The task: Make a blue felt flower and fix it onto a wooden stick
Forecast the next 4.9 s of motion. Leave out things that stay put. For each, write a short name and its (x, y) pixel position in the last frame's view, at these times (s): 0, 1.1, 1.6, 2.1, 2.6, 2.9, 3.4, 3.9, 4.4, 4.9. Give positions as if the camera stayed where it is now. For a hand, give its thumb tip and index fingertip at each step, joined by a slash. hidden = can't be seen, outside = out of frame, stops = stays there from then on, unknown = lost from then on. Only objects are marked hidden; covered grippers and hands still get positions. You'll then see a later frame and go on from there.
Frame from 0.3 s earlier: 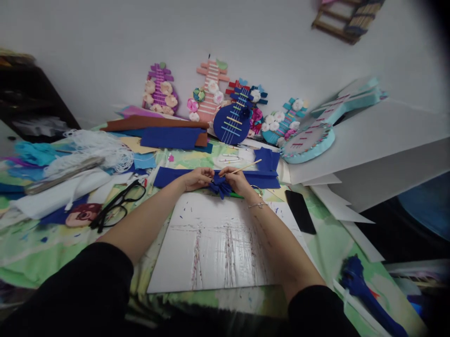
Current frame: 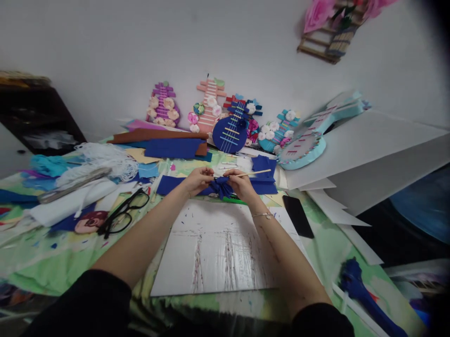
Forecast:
blue felt flower: (221, 186) (233, 218) (228, 214) (226, 200) (230, 204) (230, 209) (229, 204) (226, 201) (230, 210) (233, 208)
thin wooden stick: (247, 173) (250, 188) (259, 189) (257, 191) (253, 204) (245, 209) (251, 206) stops
left hand: (217, 180)/(213, 174) (230, 211)/(229, 204) (230, 203)/(229, 198) (220, 192)/(222, 186) (226, 195)/(226, 193) (229, 207)/(229, 201) (228, 199)/(224, 195) (223, 192)/(219, 189) (230, 201)/(227, 196) (234, 207)/(229, 195)
right hand: (227, 178)/(225, 176) (234, 202)/(239, 196) (237, 196)/(240, 199) (250, 187)/(249, 189) (237, 197)/(237, 198) (232, 201)/(231, 202) (234, 202)/(236, 196) (234, 203)/(235, 196) (232, 202)/(235, 199) (236, 200)/(238, 199)

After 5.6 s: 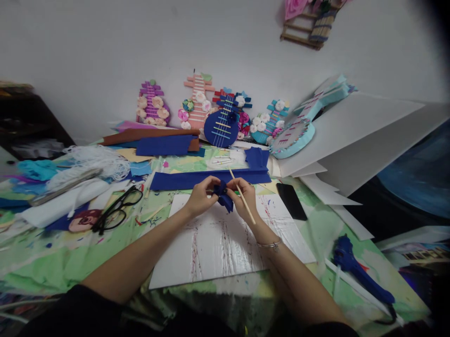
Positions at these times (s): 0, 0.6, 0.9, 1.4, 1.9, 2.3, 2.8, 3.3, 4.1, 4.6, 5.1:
thin wooden stick: (243, 197) (240, 200) (241, 198) (242, 196) (243, 194) (242, 196) (239, 193) (241, 197) (239, 192) (239, 195) (250, 176)
left hand: (218, 196)/(221, 185) (213, 193)/(221, 185) (223, 193)/(223, 185) (224, 191)/(220, 185) (223, 194)/(217, 190) (222, 189)/(216, 187) (222, 188)/(213, 186) (222, 187)/(213, 185) (221, 188)/(215, 186) (222, 190)/(216, 187) (218, 185)/(214, 184)
right hand: (227, 189)/(228, 187) (227, 191)/(226, 189) (227, 190)/(228, 188) (227, 189)/(229, 186) (226, 190)/(229, 189) (226, 189)/(229, 188) (223, 191)/(228, 192) (225, 189)/(227, 191) (224, 190)/(228, 192) (223, 192)/(226, 194) (250, 181)/(243, 175)

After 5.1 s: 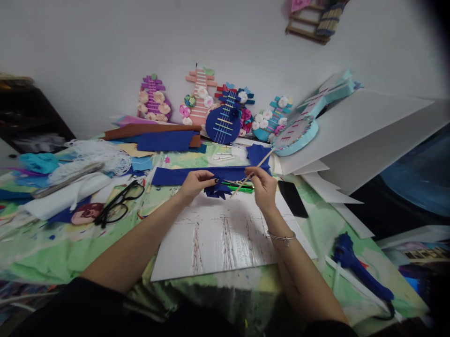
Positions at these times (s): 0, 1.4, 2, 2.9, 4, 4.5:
blue felt flower: (217, 189) (217, 195) (222, 195) (222, 193) (221, 194) (219, 198)
thin wooden stick: (252, 172) (236, 184) (236, 183) (237, 185) stops
left hand: (220, 181)/(216, 179) (220, 180)/(220, 179) (223, 183)/(224, 179) (224, 187)/(226, 181) (219, 188)/(224, 186) (221, 190)/(222, 190)
right hand: (253, 177)/(245, 171) (238, 185)/(232, 184) (234, 181)/(238, 189) (228, 182)/(237, 191) (227, 185)/(235, 188) (224, 188)/(232, 189)

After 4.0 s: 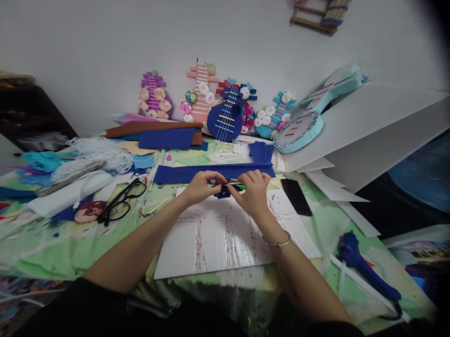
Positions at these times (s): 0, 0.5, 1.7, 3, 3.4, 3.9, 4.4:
left hand: (221, 187)/(227, 184) (223, 188)/(225, 189) (222, 193)/(222, 190) (224, 198)/(219, 193) (224, 199)/(221, 193) (220, 196)/(223, 194) (221, 197)/(222, 194)

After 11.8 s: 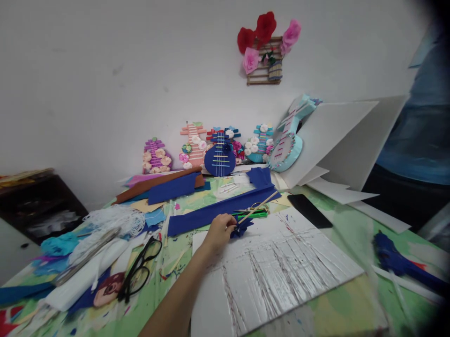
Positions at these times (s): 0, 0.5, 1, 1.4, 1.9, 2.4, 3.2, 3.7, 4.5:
thin wooden stick: (257, 208) (254, 207) (255, 214) (263, 227) (260, 225) (261, 225) (260, 225) (261, 225) (259, 220)

